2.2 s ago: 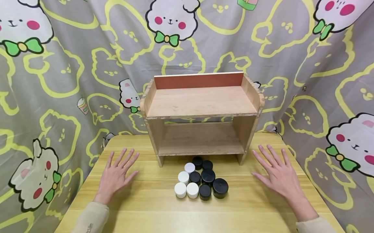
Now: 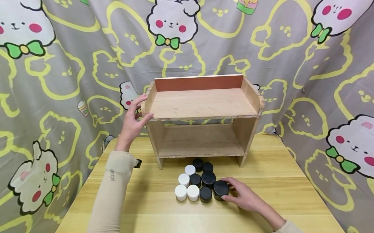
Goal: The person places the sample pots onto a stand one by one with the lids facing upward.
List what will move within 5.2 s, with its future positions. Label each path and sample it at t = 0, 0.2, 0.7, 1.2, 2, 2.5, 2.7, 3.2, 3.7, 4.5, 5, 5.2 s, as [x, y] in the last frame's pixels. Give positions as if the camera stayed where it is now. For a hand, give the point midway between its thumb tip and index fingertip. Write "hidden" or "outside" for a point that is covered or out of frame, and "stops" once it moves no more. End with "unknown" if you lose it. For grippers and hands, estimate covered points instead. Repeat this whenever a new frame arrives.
large black sample pot: [221, 190] [221, 190] [224, 187] [224, 180] [226, 161] [223, 149] [219, 145] [212, 129] [209, 115] [192, 98] [180, 90] [177, 89]
right hand: [221, 190] [222, 190] [224, 187] [226, 179] [227, 161] [225, 148] [221, 144] [214, 128] [211, 113] [193, 93] [180, 85] [177, 83]

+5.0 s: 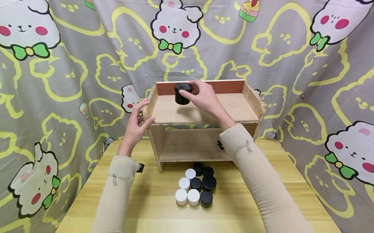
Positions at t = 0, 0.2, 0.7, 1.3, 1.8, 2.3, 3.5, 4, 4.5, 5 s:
large black sample pot: [183, 93] [180, 92] [178, 91] [175, 90] [173, 92] stops
right hand: [184, 88] [180, 87] [179, 86] [175, 85] [173, 87] [172, 88] [172, 89] [175, 87] [183, 94] [193, 123]

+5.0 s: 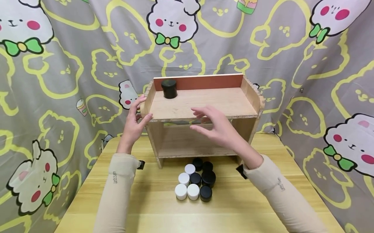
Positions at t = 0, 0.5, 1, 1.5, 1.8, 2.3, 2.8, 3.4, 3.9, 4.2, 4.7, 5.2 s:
large black sample pot: [208, 179] [208, 179] [208, 179] [208, 179] [208, 178] [208, 178] [208, 178] [209, 176] [207, 173] [205, 171] [201, 166] [192, 155]
right hand: [191, 118] [208, 151] [213, 166] [211, 175] [210, 176] [209, 179] [208, 179] [209, 176] [208, 172] [205, 170] [201, 165] [193, 153]

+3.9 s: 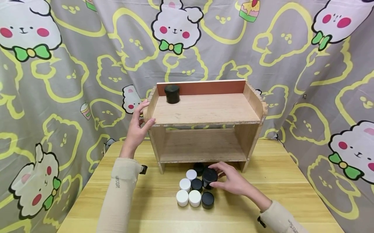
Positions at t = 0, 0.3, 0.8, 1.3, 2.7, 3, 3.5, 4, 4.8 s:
large black sample pot: [209, 178] [207, 176] [203, 171] [195, 159] [178, 106] [174, 103] [172, 101] [170, 101] [169, 102]
right hand: [210, 177] [207, 176] [203, 170] [195, 158] [179, 103] [175, 99] [172, 97] stops

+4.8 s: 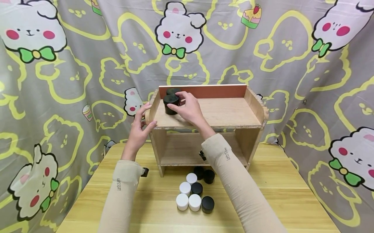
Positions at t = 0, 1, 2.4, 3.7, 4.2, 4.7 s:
right hand: [172, 99] [172, 99] [190, 143] [209, 196] [208, 201] [206, 206]

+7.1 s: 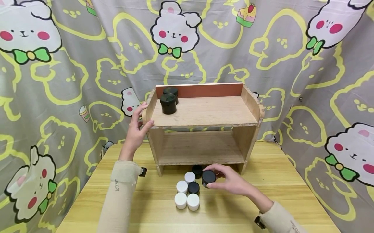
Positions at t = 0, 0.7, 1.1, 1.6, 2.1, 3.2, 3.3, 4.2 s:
small black sample pot: [209, 179] [207, 168] [205, 156] [200, 141] [194, 120] [188, 99] [188, 98] [186, 94]
right hand: [206, 180] [204, 169] [202, 157] [196, 141] [191, 118] [186, 96] [186, 94] [185, 89]

